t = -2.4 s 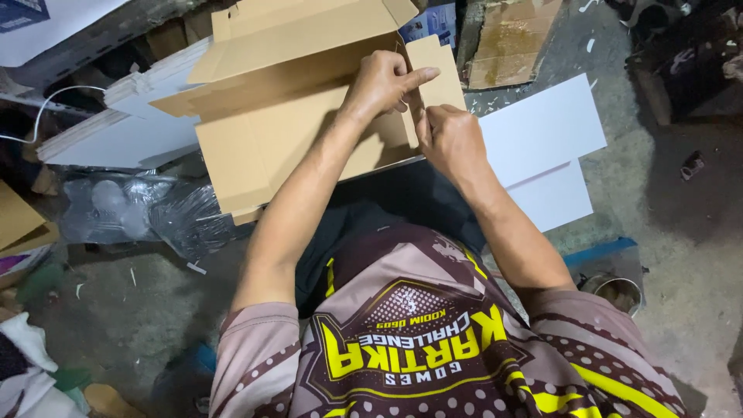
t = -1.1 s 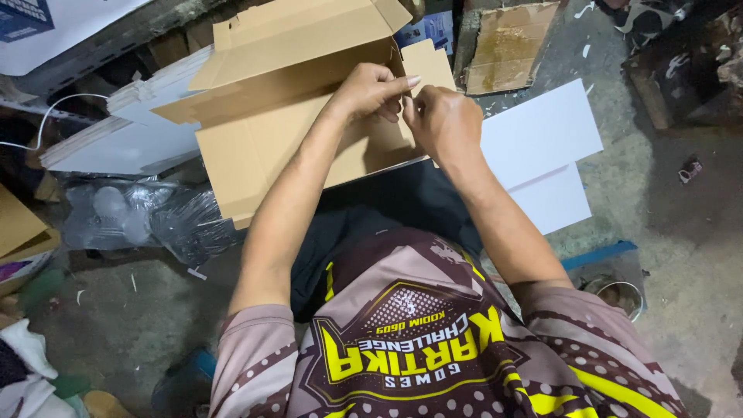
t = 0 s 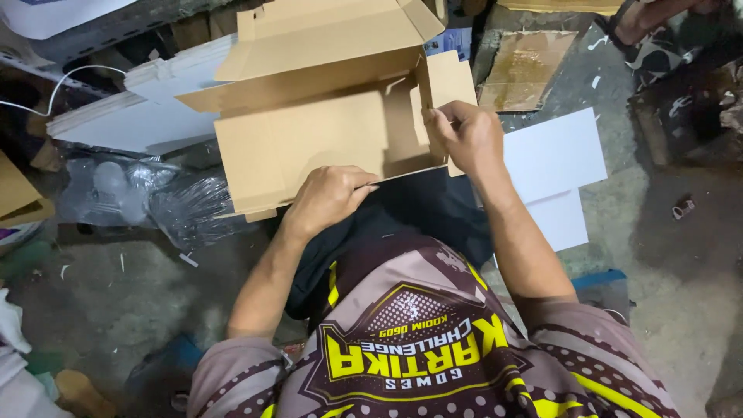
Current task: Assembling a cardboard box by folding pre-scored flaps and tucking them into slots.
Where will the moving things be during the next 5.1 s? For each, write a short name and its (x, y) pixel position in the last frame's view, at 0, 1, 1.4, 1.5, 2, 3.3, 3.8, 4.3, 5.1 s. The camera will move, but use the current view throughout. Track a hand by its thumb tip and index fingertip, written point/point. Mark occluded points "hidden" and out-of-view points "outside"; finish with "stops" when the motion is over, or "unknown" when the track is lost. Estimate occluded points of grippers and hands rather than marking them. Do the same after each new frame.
left hand: (372, 187)/(381, 181) (339, 198)/(343, 192) (294, 211)/(293, 204) (271, 231)/(271, 224) (296, 235)/(265, 215) (293, 201)/(292, 212) (232, 184)/(219, 161) (244, 86)/(202, 73) (246, 89)/(218, 109)
right hand: (433, 115)/(438, 118) (396, 182)/(407, 180) (350, 196)/(347, 190) (341, 196)/(340, 191) (300, 197)/(310, 199) (295, 199)/(288, 180) (293, 202)/(262, 188) (297, 201)/(264, 185) (300, 200)/(264, 187)

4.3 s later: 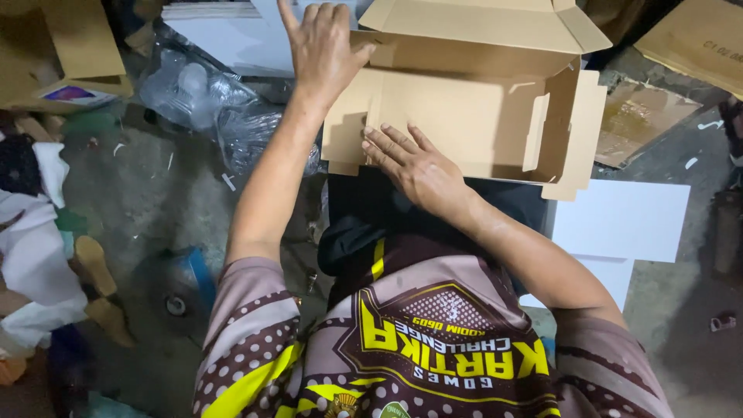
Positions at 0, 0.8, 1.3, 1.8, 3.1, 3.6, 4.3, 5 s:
left hand: (378, 44)/(348, 17) (380, 47)/(349, 57) (382, 32)/(350, 27) (382, 59)/(364, 60) (380, 38)/(352, 72) (357, 122)/(350, 116) (365, 107)/(376, 79) (364, 71)/(344, 85)
right hand: (387, 172)/(364, 146) (389, 173)/(363, 147) (393, 174)/(361, 150) (393, 177)/(364, 151) (393, 175)/(365, 148) (392, 176)/(366, 151) (386, 177)/(366, 148) (353, 153)/(387, 154)

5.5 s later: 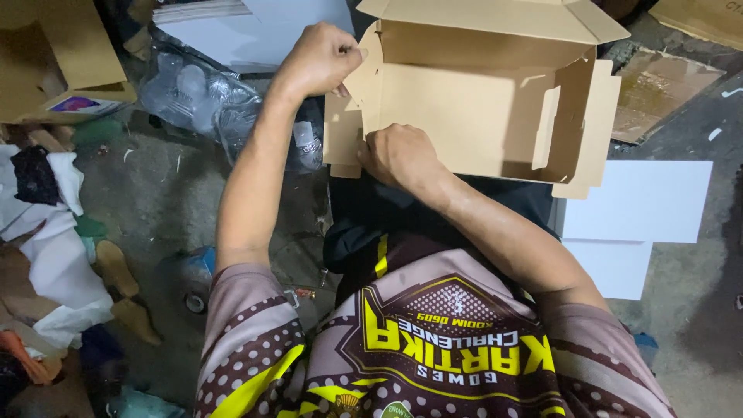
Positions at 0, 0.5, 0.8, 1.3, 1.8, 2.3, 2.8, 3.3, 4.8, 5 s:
brown and white cardboard box: (470, 95) (471, 98) (474, 99) (476, 99) (482, 100) (483, 97) (485, 99) (486, 99) (473, 109) (476, 103)
left hand: (361, 54)/(335, 70) (369, 79)/(343, 90) (381, 81)/(374, 99) (384, 89)/(367, 101) (387, 92)/(369, 102) (384, 101)/(377, 104) (386, 93)/(379, 51) (387, 85)/(393, 53) (367, 104)/(381, 62) (373, 105)/(371, 63)
right hand: (359, 147)/(382, 155) (363, 142)/(384, 153) (364, 130)/(390, 146) (384, 143)/(387, 147) (387, 138)/(391, 148) (378, 142)/(393, 145) (442, 49)/(448, 18) (421, 40)/(429, 40) (629, 114)/(585, 73) (617, 124)/(608, 83)

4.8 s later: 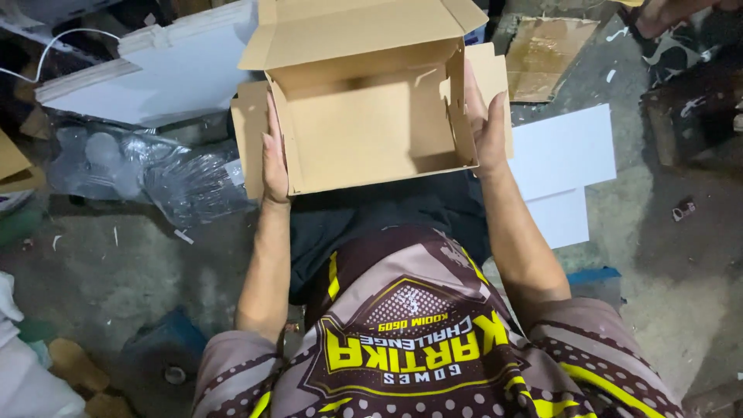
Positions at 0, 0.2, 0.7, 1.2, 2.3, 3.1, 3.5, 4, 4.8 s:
brown and white cardboard box: (371, 114) (372, 107) (372, 100) (382, 98) (319, 127) (338, 107) (345, 108) (339, 102) (342, 109)
left hand: (266, 135)/(270, 91) (276, 134)/(263, 93) (276, 153)/(254, 101) (243, 115)/(231, 101) (272, 234)/(263, 217) (262, 188)/(259, 186) (348, 114)/(345, 93) (336, 102)/(335, 110) (356, 100)/(354, 100)
right hand: (504, 86)/(461, 56) (495, 97)/(480, 61) (291, 185)/(301, 167) (317, 198)/(325, 189) (390, 132)/(387, 124) (429, 87)/(419, 73) (401, 96)/(384, 80) (363, 107)/(351, 94) (387, 193)/(403, 177)

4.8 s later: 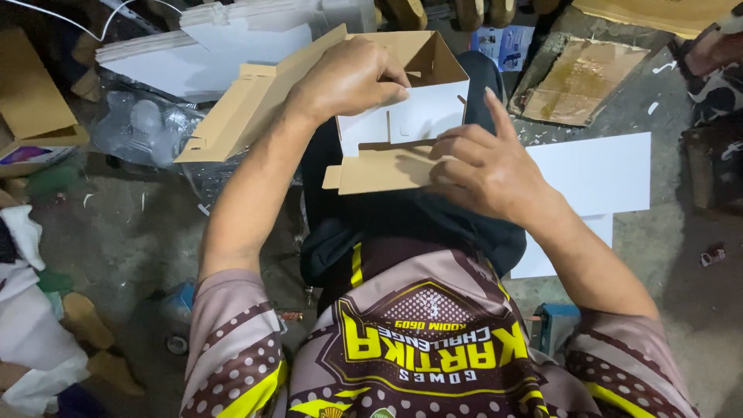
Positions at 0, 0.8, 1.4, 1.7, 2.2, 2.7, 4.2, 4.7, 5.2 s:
brown and white cardboard box: (392, 95) (392, 91) (393, 89) (391, 87) (394, 85) (376, 87) (388, 93) stops
left hand: (406, 90)/(403, 90) (414, 100)/(410, 93) (410, 99)/(411, 92) (413, 97)/(414, 90) (404, 96)/(409, 78) (332, 149)/(319, 129) (340, 163)/(334, 154) (339, 153)/(341, 152) (336, 140)/(333, 131)
right hand: (424, 183)/(444, 169) (423, 95)/(442, 80) (458, 122)/(464, 103) (460, 113)/(466, 103) (443, 95)/(451, 81) (441, 94)/(447, 82) (462, 152)/(467, 137) (465, 147)/(462, 137) (463, 136)/(464, 132)

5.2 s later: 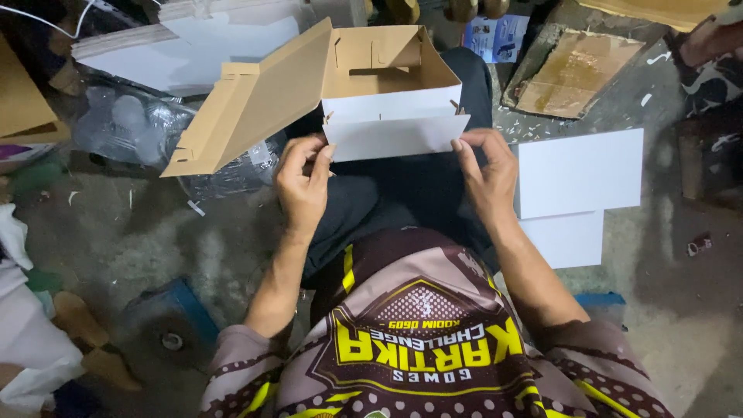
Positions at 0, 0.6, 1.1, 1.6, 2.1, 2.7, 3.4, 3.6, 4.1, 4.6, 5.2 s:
left hand: (327, 143)/(322, 135) (322, 137)/(322, 124) (326, 120)/(314, 128) (326, 108)/(339, 86) (320, 109)/(331, 88) (322, 116)/(328, 97) (330, 137)/(319, 120) (325, 131)/(320, 119) (325, 132)/(320, 122) (326, 124)/(326, 111) (326, 116)/(313, 101)
right hand: (457, 138)/(459, 134) (460, 120)/(457, 108) (461, 104)/(469, 98) (464, 95)/(449, 60) (453, 102)/(464, 89) (452, 100)/(445, 76) (453, 107)/(446, 84) (424, 102)/(422, 79) (333, 100)/(319, 97) (335, 94)/(329, 97) (321, 84)/(336, 88)

